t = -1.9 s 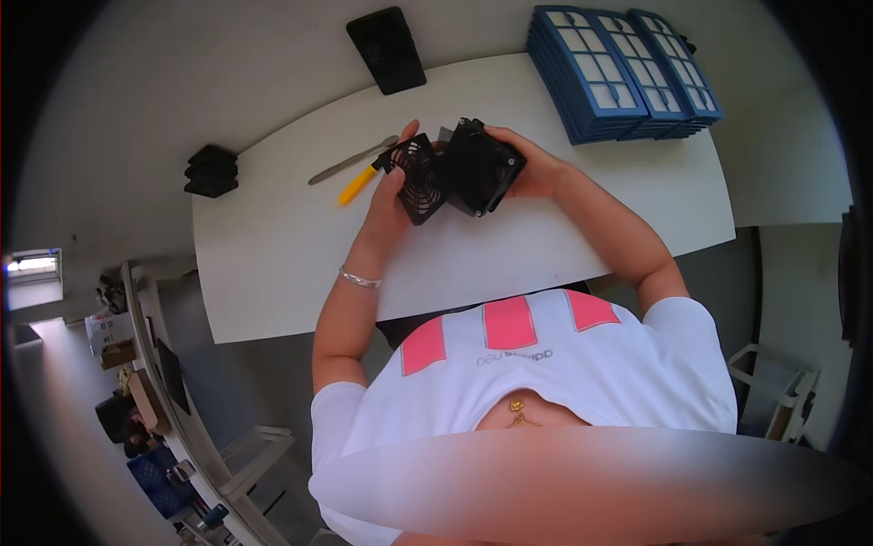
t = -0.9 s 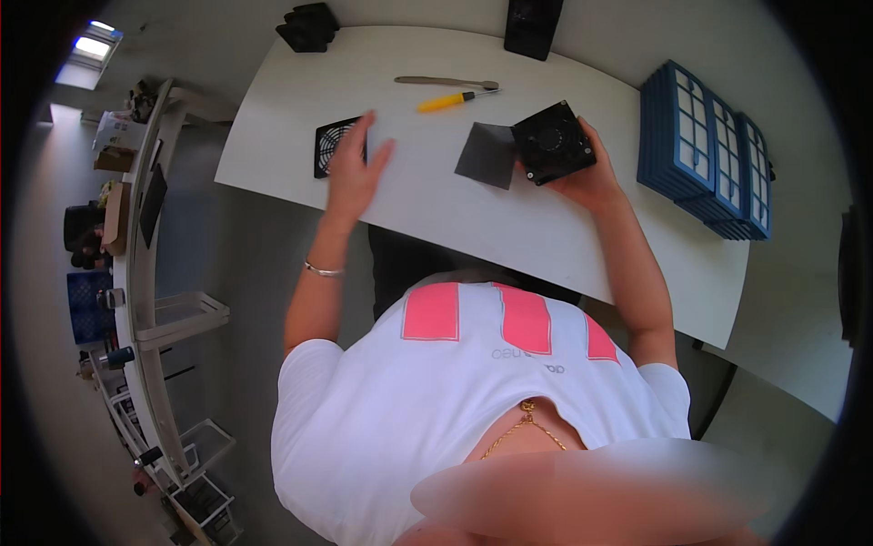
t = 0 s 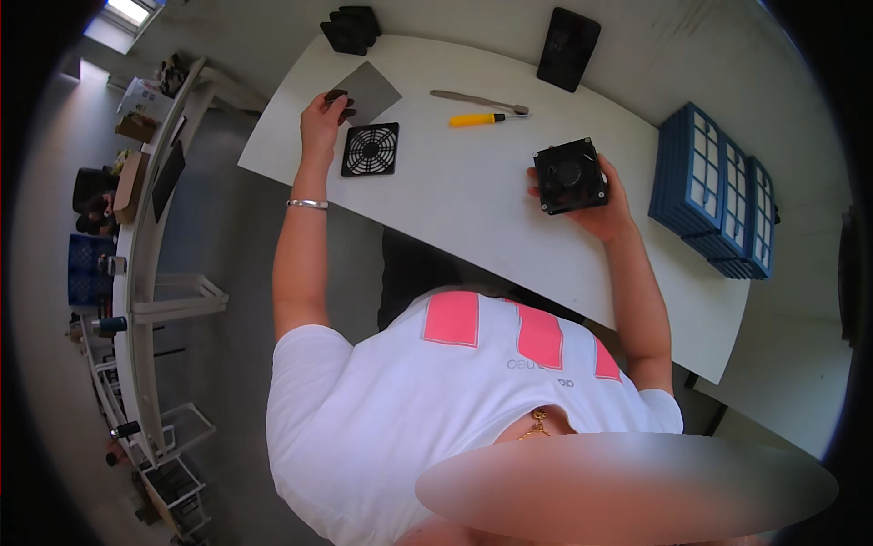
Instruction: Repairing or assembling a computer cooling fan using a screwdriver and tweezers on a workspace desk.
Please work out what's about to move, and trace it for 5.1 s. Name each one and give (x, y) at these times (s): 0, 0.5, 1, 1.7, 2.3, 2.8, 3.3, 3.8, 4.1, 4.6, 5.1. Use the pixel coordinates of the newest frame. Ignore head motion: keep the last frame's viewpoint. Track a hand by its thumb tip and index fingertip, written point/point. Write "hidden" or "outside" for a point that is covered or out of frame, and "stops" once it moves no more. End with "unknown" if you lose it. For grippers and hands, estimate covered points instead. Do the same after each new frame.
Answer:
black square cooling fan: (570, 176) (565, 180) (544, 173) (540, 184) (545, 183) (536, 224) (535, 221) (543, 184) (533, 188) (525, 200) (522, 198)
yellow-handled screwdriver: (482, 119) (482, 119) (481, 118) (531, 93) (508, 98) (510, 102) (510, 103) (527, 95) (555, 128) (568, 132) (599, 145)
left hand: (341, 94)/(343, 92) (412, 167)/(416, 133) (457, 128)/(456, 114) (504, 76)/(507, 76) (485, 78)/(490, 81) (505, 86)/(503, 83) (511, 91)/(506, 84) (504, 88)/(505, 80) (533, 126)/(532, 112) (551, 137)/(555, 101) (586, 143)/(600, 138)
right hand: (596, 153)/(547, 151) (593, 164)/(552, 146) (560, 165)/(570, 134) (563, 173)/(562, 153) (573, 181)/(572, 163) (587, 231)/(565, 205) (573, 230)/(564, 202) (567, 181)/(571, 154) (555, 185)/(561, 164) (545, 190)/(547, 169) (543, 190)/(543, 168)

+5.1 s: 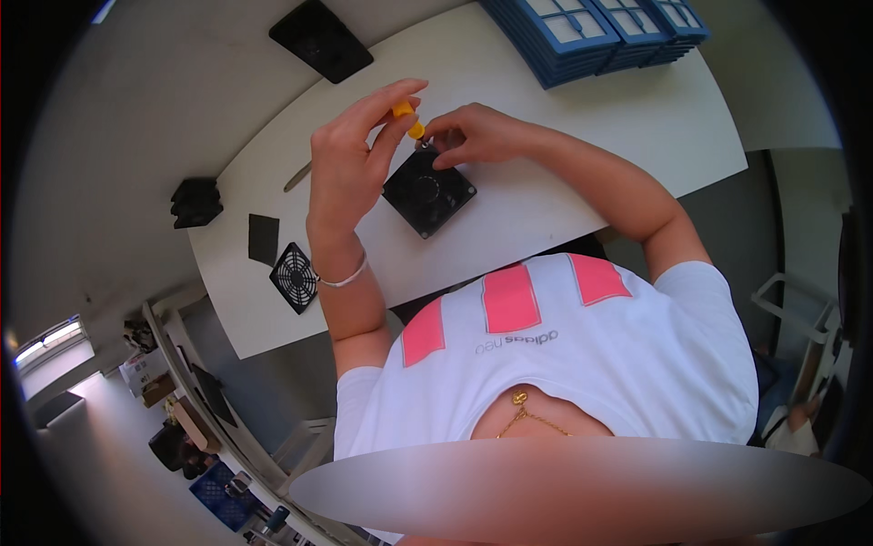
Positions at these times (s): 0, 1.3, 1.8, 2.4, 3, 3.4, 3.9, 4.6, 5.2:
black square cooling fan: (430, 190) (444, 178) stops
yellow-handled screwdriver: (412, 123) (416, 105) hidden hidden hidden (417, 97) hidden hidden (420, 84)
left hand: (412, 116)/(418, 96) (429, 102)/(410, 92) (436, 96)/(426, 74) (414, 89)/(404, 74) (428, 91)/(409, 89) (416, 107)/(408, 94) (401, 81)/(388, 82) (433, 87)/(418, 83) (435, 92)/(405, 91)
right hand: (438, 168)/(422, 145) (451, 159)/(440, 138) (435, 143)/(432, 128) (446, 145)/(439, 127) stops

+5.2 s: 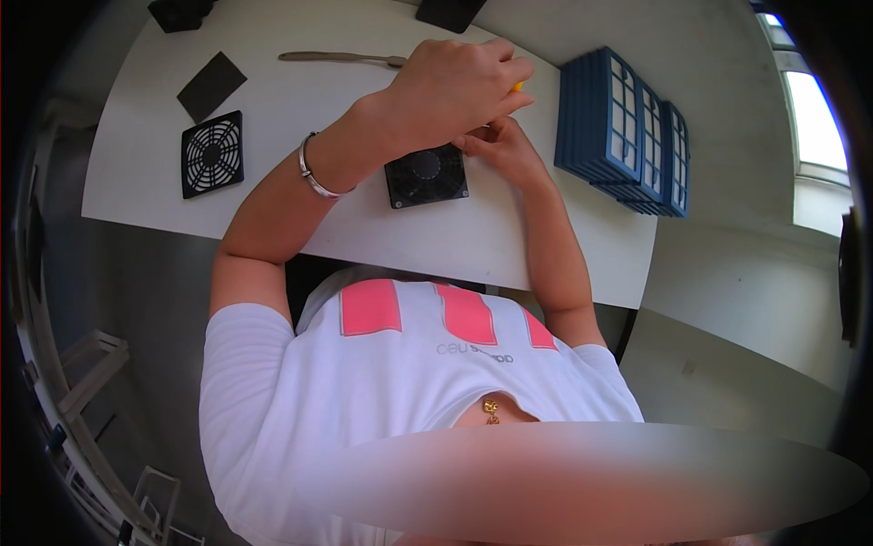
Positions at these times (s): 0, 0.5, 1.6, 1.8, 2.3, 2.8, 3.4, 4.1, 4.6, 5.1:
black square cooling fan: (426, 171) (426, 170) (425, 169) (421, 167) (416, 165) (411, 165) (422, 155) (430, 147) stops
yellow-handled screwdriver: (514, 90) (511, 90) (508, 94) (474, 69) (349, 108) (357, 110) (406, 99) (424, 74) (437, 76) (435, 76)
left hand: (519, 106)/(497, 82) (515, 100)/(497, 79) (524, 108)/(503, 82) (504, 67)/(475, 48) (366, 104)/(340, 88) (374, 107)/(346, 89) (425, 111)/(415, 87) (437, 75)/(429, 55) (445, 77)/(460, 58) (455, 69)/(435, 53)
right hand: (454, 139)/(452, 124) (453, 140)/(454, 123) (452, 138)/(453, 128) (447, 137)/(447, 128) (446, 130)/(446, 125) (441, 129)/(439, 121) (454, 122)/(456, 119) (465, 112)/(469, 113) (468, 116)/(474, 116) (466, 123)/(470, 115)

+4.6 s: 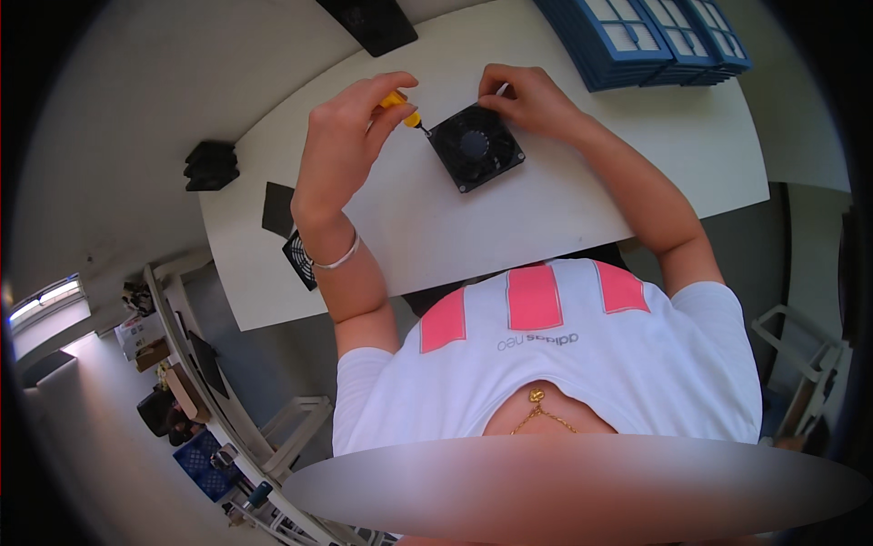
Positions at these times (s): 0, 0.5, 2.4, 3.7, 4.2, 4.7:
black square cooling fan: (476, 146) (476, 148) (476, 149) (472, 159) (471, 168) (479, 161)
yellow-handled screwdriver: (405, 111) (408, 108) (398, 115) (408, 122) (420, 125) (398, 117)
left hand: (411, 106)/(409, 81) (415, 91)/(393, 90) (390, 106)/(379, 95) (410, 112)/(392, 106) (431, 107)/(411, 96) (405, 91)/(382, 92)
right hand: (483, 100)/(489, 96) (485, 108)/(484, 98) (485, 120)/(483, 109) (489, 137)/(494, 125) (462, 163)/(437, 127) (478, 153)/(474, 123)

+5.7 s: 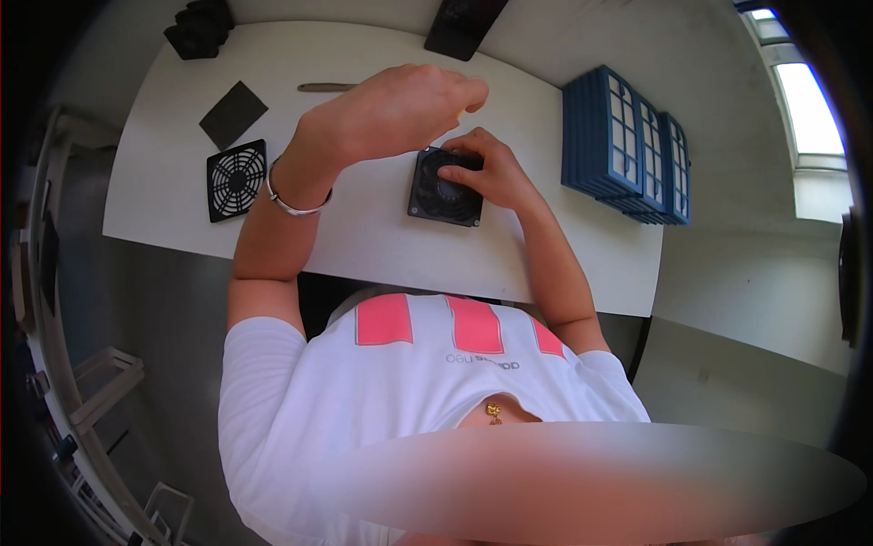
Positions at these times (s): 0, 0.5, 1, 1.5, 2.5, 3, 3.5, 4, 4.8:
yellow-handled screwdriver: (461, 115) (463, 115) (446, 130) (429, 145) (434, 137) (441, 124) (445, 121) (430, 141) (483, 116)
left hand: (455, 117)/(452, 101) (458, 122)/(450, 103) (461, 130)/(464, 114) (470, 118)/(446, 100) (470, 105)/(435, 92) (470, 92)/(440, 92) (468, 106)/(434, 99) (447, 102)/(452, 93) (481, 118)/(474, 103)

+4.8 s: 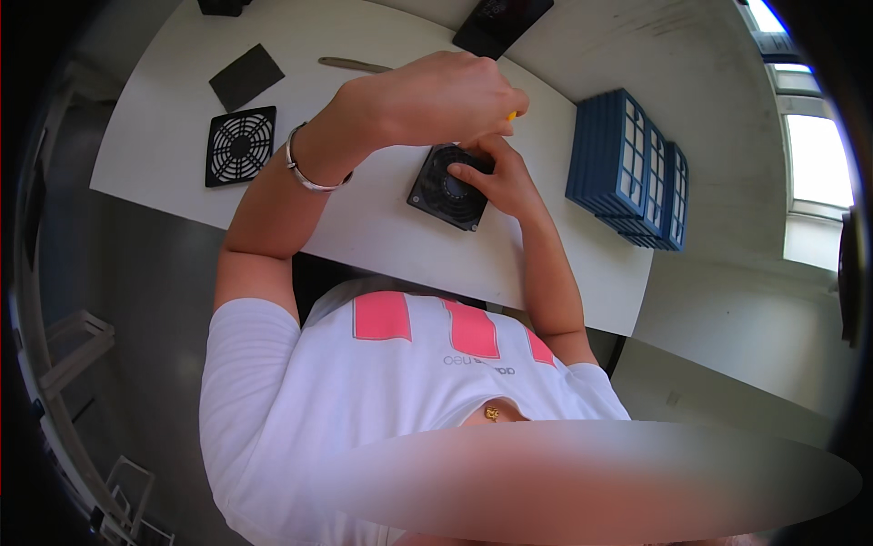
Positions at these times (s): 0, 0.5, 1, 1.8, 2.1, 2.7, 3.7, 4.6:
black square cooling fan: (452, 184) (452, 185) (453, 185) (452, 198) (447, 199) (449, 164) stops
yellow-handled screwdriver: (509, 117) (510, 113) (512, 109) (474, 131) (475, 133) (461, 104) (439, 87) (455, 103)
left hand: (507, 120)/(501, 103) (505, 128)/(508, 106) (508, 118)/(500, 99) (491, 118)/(477, 98) (514, 121)/(479, 99) (484, 99)/(457, 80) (451, 72)/(432, 61) (459, 93)/(468, 87)
right hand: (450, 170)/(459, 151) (450, 171)/(460, 150) (476, 203)/(467, 142) (478, 235)/(456, 144) (473, 239)/(458, 145) (449, 204)/(463, 127) stops

